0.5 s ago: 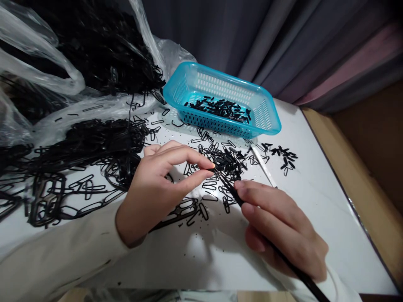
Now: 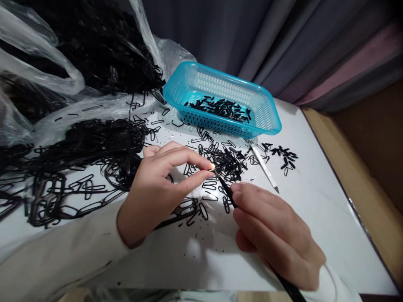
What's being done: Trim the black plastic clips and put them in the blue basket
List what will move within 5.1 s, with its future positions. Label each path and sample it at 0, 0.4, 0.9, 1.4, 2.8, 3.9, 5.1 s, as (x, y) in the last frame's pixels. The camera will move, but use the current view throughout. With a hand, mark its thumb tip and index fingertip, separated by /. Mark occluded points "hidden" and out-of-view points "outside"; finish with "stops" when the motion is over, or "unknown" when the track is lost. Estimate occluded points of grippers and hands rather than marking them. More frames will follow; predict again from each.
black tweezers: (249, 226) (239, 226) (246, 233) (271, 231) (275, 178) (295, 189) (256, 225)
right hand: (245, 233)/(231, 224) (232, 226)/(225, 235) (233, 211)/(226, 214) (258, 230)/(243, 210) (282, 175)/(268, 175) (293, 192)/(282, 183) (247, 229)/(235, 241)

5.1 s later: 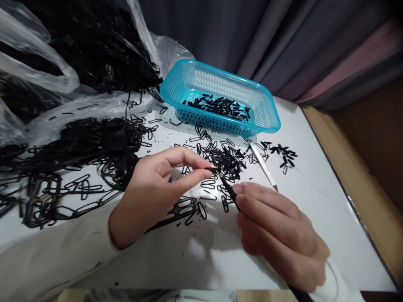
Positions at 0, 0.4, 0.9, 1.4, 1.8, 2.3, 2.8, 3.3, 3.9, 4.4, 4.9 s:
black tweezers: (253, 225) (247, 230) (278, 227) (284, 230) (294, 227) (290, 188) (268, 167) hidden hidden (253, 134) (241, 133)
right hand: (244, 229)/(232, 241) (236, 220)/(233, 242) (246, 202)/(240, 191) (267, 229)/(256, 211) (277, 222)/(262, 206) (294, 185)/(275, 182) (258, 162)/(248, 166) unknown

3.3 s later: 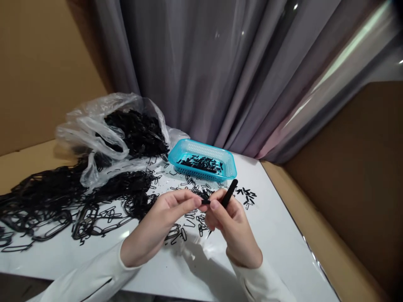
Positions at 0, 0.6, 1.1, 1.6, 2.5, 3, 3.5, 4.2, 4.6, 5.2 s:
black tweezers: (224, 204) (248, 222) (207, 179) (210, 180) (205, 192) (208, 187) (218, 179) (223, 183) stops
small black plastic clip: (205, 202) (220, 215) hidden hidden hidden hidden hidden hidden hidden hidden
left hand: (204, 198)/(204, 207) (217, 202)/(213, 217) (205, 171)/(193, 179) (189, 174)/(190, 178) (187, 184)/(192, 187) (196, 189)/(198, 188) (195, 185)/(194, 184) (195, 183)/(193, 183) (194, 183)/(193, 183) (196, 184)/(192, 187)
right hand: (212, 200)/(211, 208) (232, 214)/(226, 218) (192, 171)/(191, 177) (201, 171)/(197, 172) (200, 193)/(203, 191) (196, 188)/(199, 191) (219, 174)/(210, 175) (219, 182)/(213, 179) stops

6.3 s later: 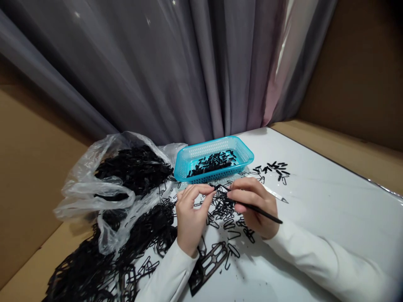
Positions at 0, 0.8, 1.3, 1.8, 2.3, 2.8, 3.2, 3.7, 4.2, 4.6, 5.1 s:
black tweezers: (249, 206) (250, 204) (249, 195) (258, 197) (257, 202) (255, 211) (243, 239) (231, 228) (256, 205) (256, 208) (254, 216)
right hand: (240, 209)/(227, 199) (237, 207)/(226, 198) (240, 198)/(228, 192) (244, 202)/(233, 189) (246, 209)/(233, 193) (241, 216)/(227, 202) (230, 235)/(223, 217) (223, 216)/(220, 208) (245, 211)/(232, 196) (243, 213)/(231, 197) (241, 219)/(228, 205)

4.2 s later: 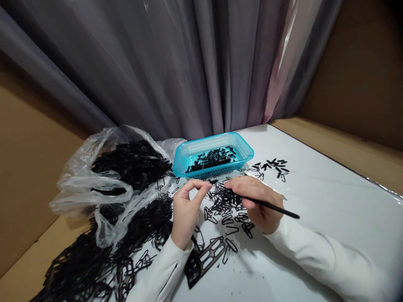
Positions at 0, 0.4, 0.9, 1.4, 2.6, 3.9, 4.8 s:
black tweezers: (257, 200) (257, 203) (254, 212) (251, 215) (236, 235) (240, 211) (243, 213)
small black plastic clip: (213, 182) (214, 182) (215, 184) (220, 186) (213, 185) (207, 182) (204, 182)
left hand: (210, 184)/(210, 189) (210, 184)/(211, 189) (211, 185)/(211, 189) (219, 189)/(216, 184) (214, 188)/(216, 191) (208, 185)/(209, 187) (206, 184)/(207, 185)
right hand: (245, 207)/(231, 191) (243, 208)/(231, 192) (240, 215)/(227, 200) (235, 214)/(225, 202) (226, 225)/(220, 216) (223, 207)/(219, 195) (225, 205)/(217, 197)

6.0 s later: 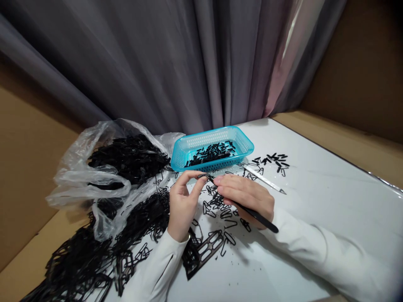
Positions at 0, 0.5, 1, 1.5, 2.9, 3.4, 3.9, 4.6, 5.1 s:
black tweezers: (243, 207) (244, 210) (238, 217) (235, 214) (251, 192) (250, 199) (251, 199) (252, 205) (250, 212)
right hand: (227, 202)/(216, 191) (225, 202)/(216, 193) (222, 203)/(215, 197) (220, 199)/(213, 194) (232, 190)/(222, 186) (231, 195)/(220, 189) (232, 197)/(221, 188) (231, 200)/(220, 194) (228, 203)/(219, 196)

